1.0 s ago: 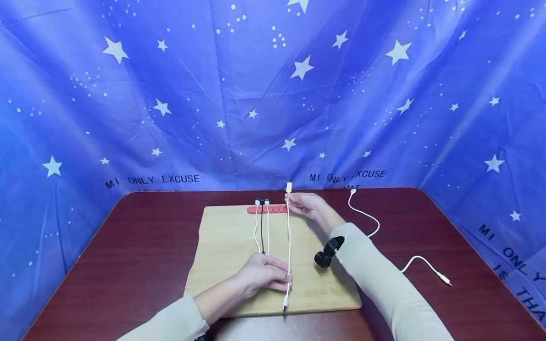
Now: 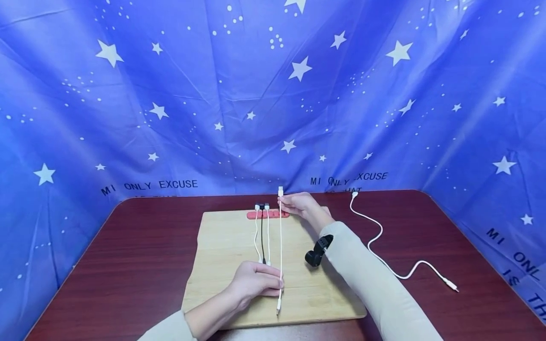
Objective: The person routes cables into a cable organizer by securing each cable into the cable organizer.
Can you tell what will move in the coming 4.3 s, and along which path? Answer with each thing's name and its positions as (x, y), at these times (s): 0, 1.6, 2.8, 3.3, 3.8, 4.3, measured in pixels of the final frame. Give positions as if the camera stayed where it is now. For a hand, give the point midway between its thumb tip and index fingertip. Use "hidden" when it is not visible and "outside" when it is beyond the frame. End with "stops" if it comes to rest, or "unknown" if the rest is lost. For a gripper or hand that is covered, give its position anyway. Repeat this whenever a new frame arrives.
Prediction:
short white USB cable: (281, 251) (276, 254) (278, 269) stops
right hand: (283, 199) (278, 205) (284, 205) (301, 204) (324, 202) (341, 200)

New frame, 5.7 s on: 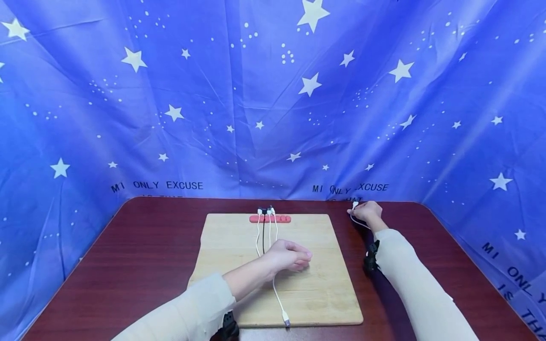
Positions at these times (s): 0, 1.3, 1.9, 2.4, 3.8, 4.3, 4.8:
long white USB cable: (367, 226) (382, 279) (371, 273) (368, 284) (347, 288) (344, 283) (338, 286)
left hand: (315, 259) (315, 258) (316, 257) (316, 254) (340, 249) (348, 254) (345, 263)
right hand: (358, 215) (360, 217) (355, 212) (352, 208) (323, 206) (323, 205) (326, 200)

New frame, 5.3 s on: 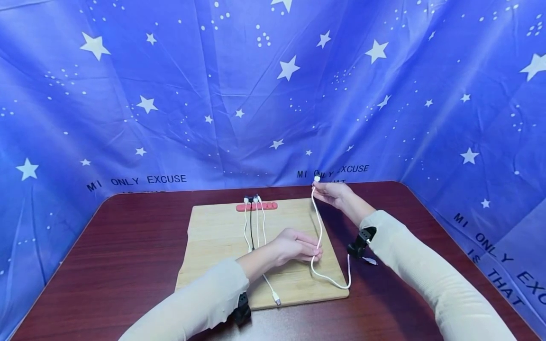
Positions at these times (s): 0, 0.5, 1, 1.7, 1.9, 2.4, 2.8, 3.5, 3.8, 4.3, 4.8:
long white USB cable: (311, 265) (303, 267) (295, 268) (288, 267) (285, 266) (285, 271) (284, 271) (278, 270) (276, 270) (266, 272) (263, 271)
left hand: (325, 251) (314, 254) (307, 253) (298, 253) (296, 252) (295, 258) (293, 257) (287, 257) (284, 255) (276, 259) (274, 260)
right hand: (317, 185) (311, 186) (307, 184) (308, 183) (308, 185) (305, 188) (300, 188) (299, 188) (297, 187) (290, 188) (290, 188)

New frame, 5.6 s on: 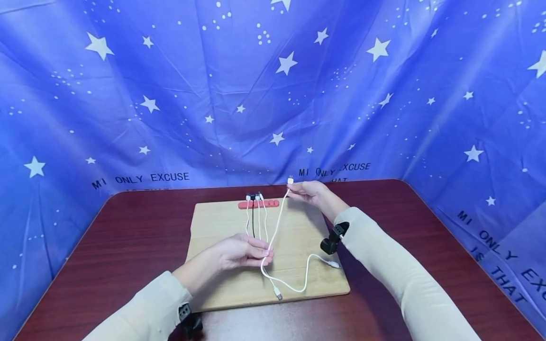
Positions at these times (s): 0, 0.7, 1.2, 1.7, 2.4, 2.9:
long white USB cable: (262, 268) (264, 270) (265, 272) (265, 271) (270, 272) (271, 275)
left hand: (273, 254) (274, 258) (273, 260) (274, 259) (278, 259) (280, 265)
right hand: (290, 187) (282, 191) (279, 193) (277, 192) (274, 193) (271, 196)

